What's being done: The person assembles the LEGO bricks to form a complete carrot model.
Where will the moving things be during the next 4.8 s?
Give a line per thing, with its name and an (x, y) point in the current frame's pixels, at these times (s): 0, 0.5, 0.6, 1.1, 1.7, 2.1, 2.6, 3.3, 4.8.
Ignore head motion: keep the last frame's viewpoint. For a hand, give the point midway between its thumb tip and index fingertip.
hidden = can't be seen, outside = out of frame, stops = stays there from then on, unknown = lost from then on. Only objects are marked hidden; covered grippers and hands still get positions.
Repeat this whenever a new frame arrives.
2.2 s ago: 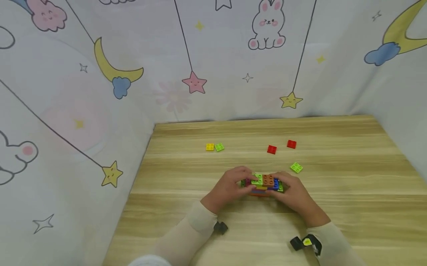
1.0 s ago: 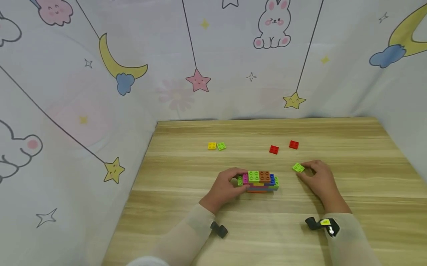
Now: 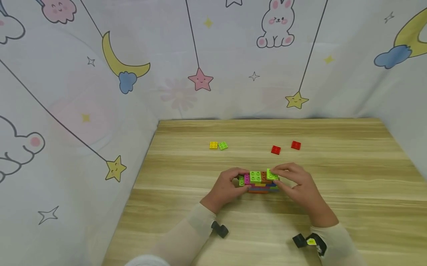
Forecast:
yellow square brick: (213, 145) (213, 145) (213, 145) (213, 145) (213, 145) (214, 146) (215, 142) (257, 170) (262, 176)
left hand: (247, 179) (247, 179) (246, 179) (246, 180) (218, 150) (212, 145) (214, 143) (255, 172) (258, 181)

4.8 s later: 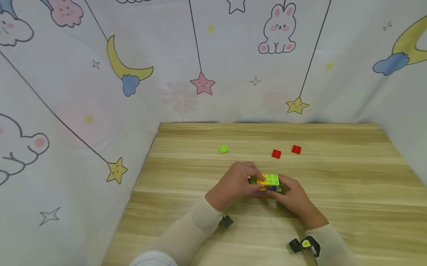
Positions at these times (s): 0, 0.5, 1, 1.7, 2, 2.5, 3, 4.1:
lime green square brick: (223, 149) (223, 149) (224, 149) (224, 148) (228, 147) (250, 169) (251, 179) (252, 180)
left hand: (259, 184) (257, 171) (223, 149) (222, 148) (227, 147) (247, 170) (248, 181) (249, 183)

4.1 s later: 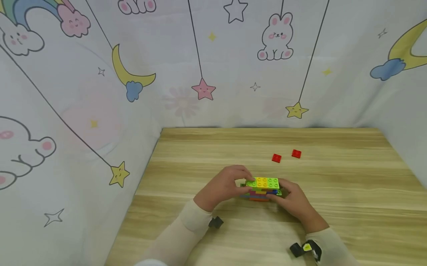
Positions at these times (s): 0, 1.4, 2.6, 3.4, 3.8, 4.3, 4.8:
red square brick: (296, 154) (296, 154) (288, 169) (275, 183) stops
left hand: (249, 186) (242, 191) stops
right hand: (262, 188) (292, 153) (283, 168) (270, 185) (270, 186) (269, 188) (261, 187)

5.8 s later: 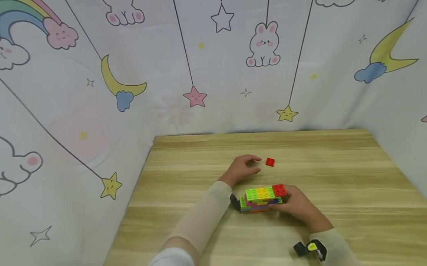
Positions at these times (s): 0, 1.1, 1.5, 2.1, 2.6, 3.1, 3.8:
red square brick: (270, 162) (267, 160) (255, 163) (242, 184) (245, 188) stops
left hand: (256, 164) (262, 161) (251, 163) (238, 185) (240, 191) (241, 192) (241, 185)

